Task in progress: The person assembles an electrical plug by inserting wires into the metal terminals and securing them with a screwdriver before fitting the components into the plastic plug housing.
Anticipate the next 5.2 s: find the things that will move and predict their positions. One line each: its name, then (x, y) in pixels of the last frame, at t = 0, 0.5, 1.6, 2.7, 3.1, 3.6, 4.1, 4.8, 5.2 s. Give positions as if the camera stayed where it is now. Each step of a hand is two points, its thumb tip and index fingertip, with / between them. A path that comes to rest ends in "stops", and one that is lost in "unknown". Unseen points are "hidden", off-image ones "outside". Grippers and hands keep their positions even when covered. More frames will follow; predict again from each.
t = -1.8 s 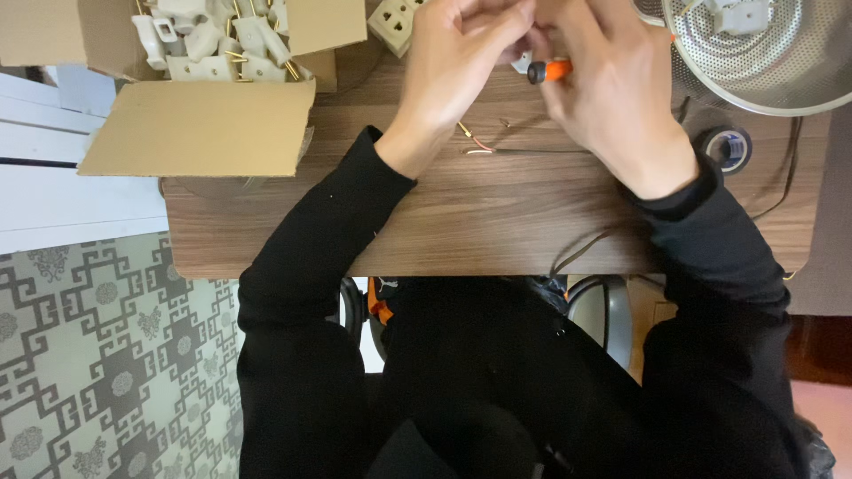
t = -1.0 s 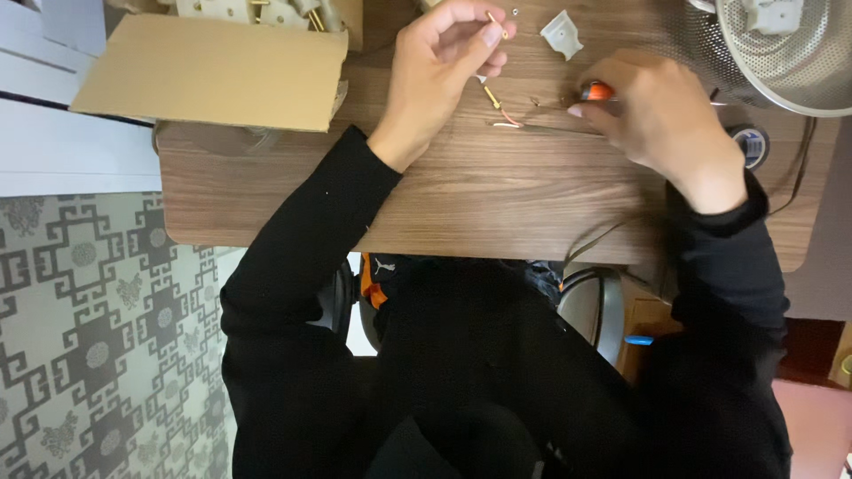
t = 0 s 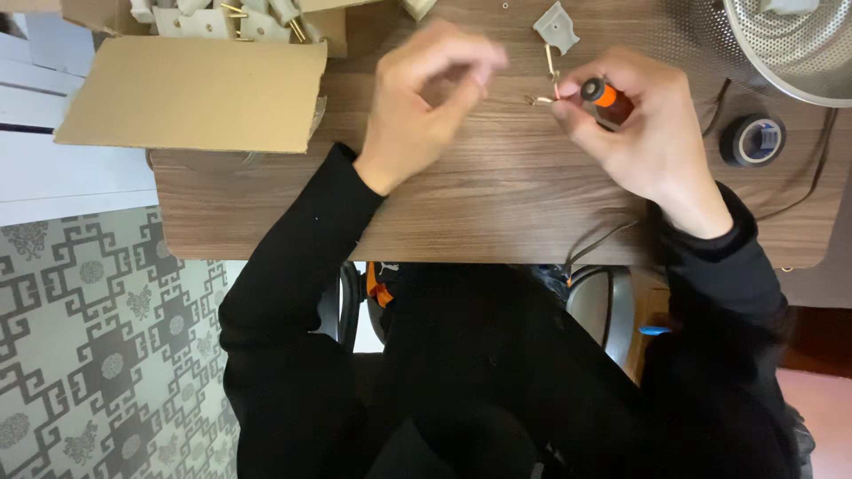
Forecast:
orange screwdriver: (607, 98) (596, 107) (596, 109) (648, 87) (752, 20) outside outside outside outside
dark power cord with attached brass pin: (555, 96) (550, 112) (548, 105) (599, 64) outside outside outside outside outside
brass plug pin: (485, 46) (503, 77) hidden (505, 44) outside outside outside outside outside
left hand: (483, 67)/(503, 69) (529, 117)/(534, 91) (532, 116)/(532, 101) (507, 54)/(523, 9) outside outside outside outside outside
right hand: (558, 103)/(560, 99) (553, 116)/(554, 111) (538, 108)/(551, 109) (588, 64)/(600, 75) outside outside outside outside outside

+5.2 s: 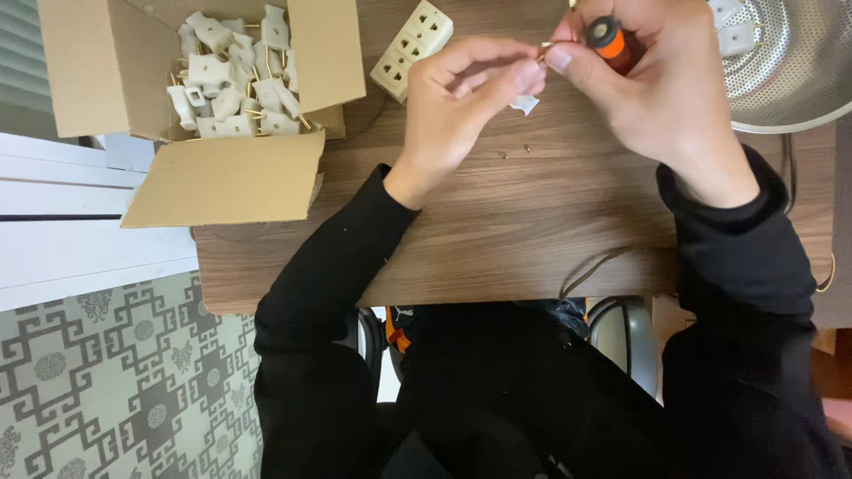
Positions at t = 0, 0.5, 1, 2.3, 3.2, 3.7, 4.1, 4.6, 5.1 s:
orange screwdriver: (611, 43) (643, 44) (641, 72) (623, 75) (635, 66) (624, 67) (620, 68) (619, 71) (635, 62)
dark power cord with attached brass pin: (556, 43) (578, 54) (590, 79) (575, 84) (574, 81) (571, 78) (568, 78) (565, 74) (570, 66)
brass plug pin: (539, 57) (543, 70) (552, 85) (554, 90) (555, 89) (551, 86) (549, 84) (544, 79) (545, 71)
left hand: (532, 78)/(534, 50) (536, 86)/(544, 68) (542, 90)/(556, 80) (546, 96)/(558, 91) (548, 96)/(559, 90) (545, 93)/(554, 90) (542, 92)/(551, 92) (541, 91)/(546, 78) (540, 82)/(548, 69)
right hand: (542, 41)/(563, 59) (570, 58)/(584, 51) (609, 80)/(597, 82) (592, 81)/(588, 86) (577, 87)/(579, 79) (582, 81)/(575, 79) (590, 77)/(570, 77) (568, 67)/(571, 78) (560, 71)/(570, 59)

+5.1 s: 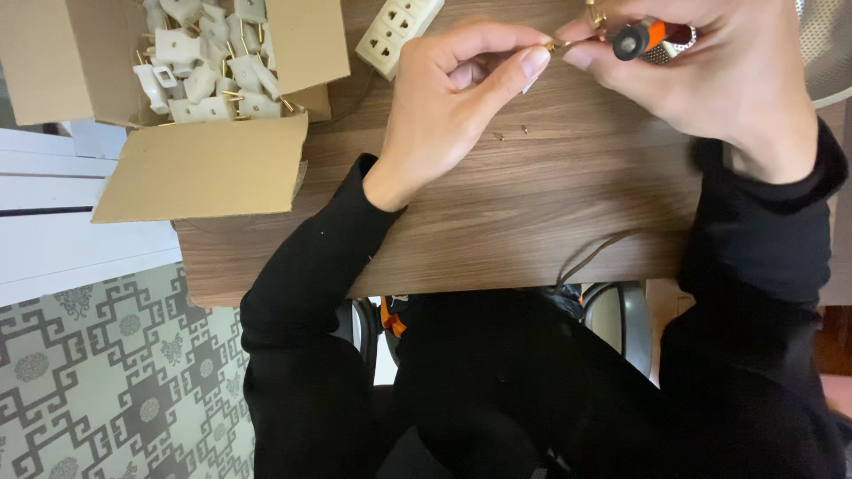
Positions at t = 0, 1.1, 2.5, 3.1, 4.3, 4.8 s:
orange screwdriver: (647, 36) (649, 42) (656, 41) (633, 37) (622, 9) (670, 50)
dark power cord with attached brass pin: (575, 41) (580, 49) (589, 53) (570, 46) (574, 60) (545, 111)
brass plug pin: (549, 48) (552, 57) (554, 63) (543, 60) (508, 26) (446, 77)
left hand: (543, 60)/(551, 45) (545, 68)/(557, 62) (548, 75)/(557, 68) (543, 66)/(544, 62) (522, 44)/(526, 13) (455, 82)/(462, 68)
right hand: (564, 47)/(575, 33) (566, 47)/(585, 48) (565, 49)/(583, 55) (554, 41)/(570, 56) (567, 8)/(568, 12) (733, 4)/(717, 40)

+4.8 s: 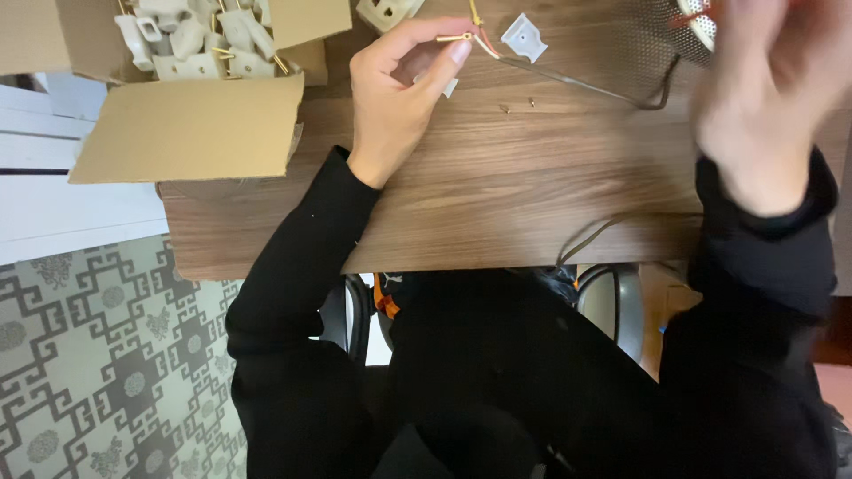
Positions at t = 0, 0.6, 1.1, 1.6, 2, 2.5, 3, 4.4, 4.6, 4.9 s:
orange screwdriver: (692, 16) (551, 119) (547, 111) (583, 152) (599, 107) (580, 115) (581, 119) (708, 98) (747, 75) (660, 91)
dark power cord with attached brass pin: (559, 77) (549, 80) (548, 85) (539, 90) (527, 102) (522, 112) (521, 114) (549, 98) (554, 94) (547, 97)
brass plug pin: (455, 37) (454, 47) (460, 56) (469, 56) (500, 94) (505, 107) (504, 106) (499, 84) stops
small brass screw: (532, 101) hidden hidden hidden (531, 99) (516, 108) (517, 110) (512, 90) stops
left hand: (464, 43)/(472, 27) (467, 57)/(474, 33) (469, 68)/(477, 27) (483, 70)/(489, 55) (509, 107)/(511, 86) (513, 118)/(514, 105) (513, 118)/(516, 107) (507, 99)/(520, 90) (499, 95)/(512, 88) (501, 95)/(512, 88)
right hand: outside/(744, 6) (545, 123)/(557, 109) (550, 116)/(545, 98) (533, 151)/(540, 142) (543, 97)/(539, 94) (523, 109)/(523, 104) (521, 109)/(523, 106) (782, 142)/(703, 53) (764, 46)/(739, 91) (724, 90)/(721, 75)

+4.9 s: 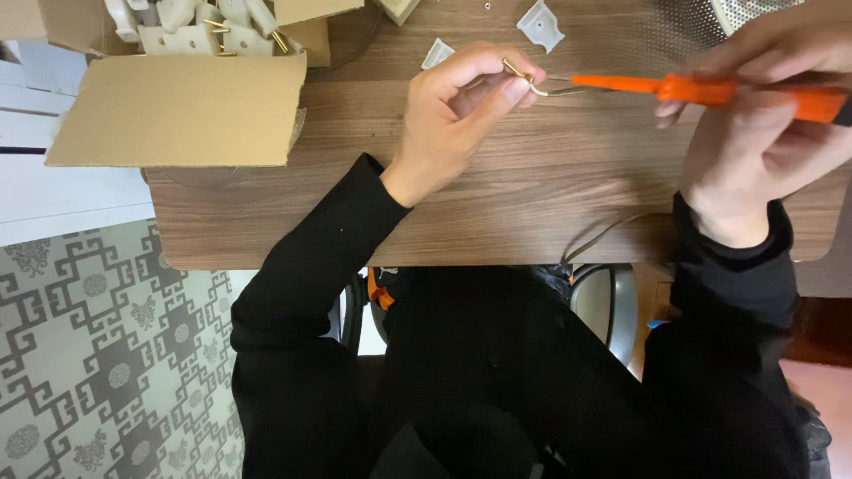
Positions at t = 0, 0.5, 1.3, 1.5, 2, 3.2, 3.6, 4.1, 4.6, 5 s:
orange screwdriver: (699, 90) (678, 98) (662, 97) (655, 93) (657, 82) (662, 75) (661, 71) (662, 71) (655, 60) (645, 63)
dark power cord with attached brass pin: (572, 90) (572, 94) (577, 98) (581, 98) (589, 101) (591, 112) (587, 100) (588, 102) (583, 101) (580, 98)
left hand: (524, 85)/(535, 78) (526, 87)/(535, 77) (525, 86)/(537, 81) (525, 86)/(535, 80) (527, 89)/(537, 83) (533, 97)/(542, 93) (524, 83)/(530, 87) (526, 87)/(530, 98) (518, 82)/(520, 97) (513, 79)/(521, 89)
right hand: (776, 93)/(763, 75) (733, 86)/(728, 84) (696, 109)/(732, 98) (670, 87)/(725, 91) (671, 70)/(716, 73) (665, 65)/(728, 48) (651, 79)/(711, 56) (673, 61)/(734, 46) (647, 56)/(714, 46) (644, 57)/(704, 49)

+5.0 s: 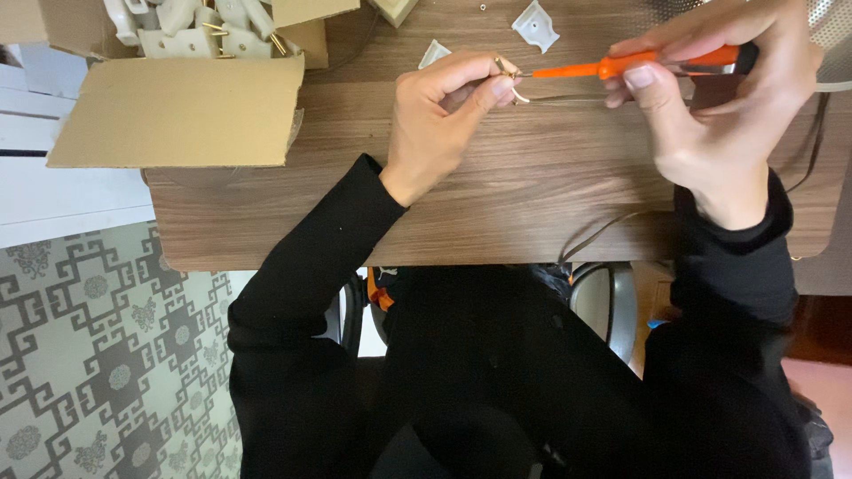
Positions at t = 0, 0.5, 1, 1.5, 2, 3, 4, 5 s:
orange screwdriver: (634, 64) (632, 64) (638, 57) (629, 83) (600, 96) (599, 104) (626, 56) (633, 41)
dark power cord with attached brass pin: (572, 98) (572, 97) (574, 95) (550, 86) (543, 87) (546, 102) (575, 31) (789, 193)
brass plug pin: (503, 67) (506, 69) (505, 62) (484, 75) (490, 81) (480, 84) hidden hidden
small brass screw: (515, 75) (518, 76) (516, 70) (497, 81) (503, 83) hidden hidden hidden
left hand: (506, 81)/(514, 90) (508, 81)/(515, 87) (513, 79)/(517, 69) (498, 85)/(508, 76) (501, 92)/(508, 74) (506, 84)/(504, 91) (603, 373)/(680, 387) (629, 212)/(647, 218)
right hand: (633, 57)/(691, 49) (639, 39)/(691, 45) (650, 25)/(705, 38) (585, 70)/(587, 45) (552, 95)/(560, 94) (552, 113)/(560, 105) (585, 46)/(594, 48) (608, 26)/(630, 37)

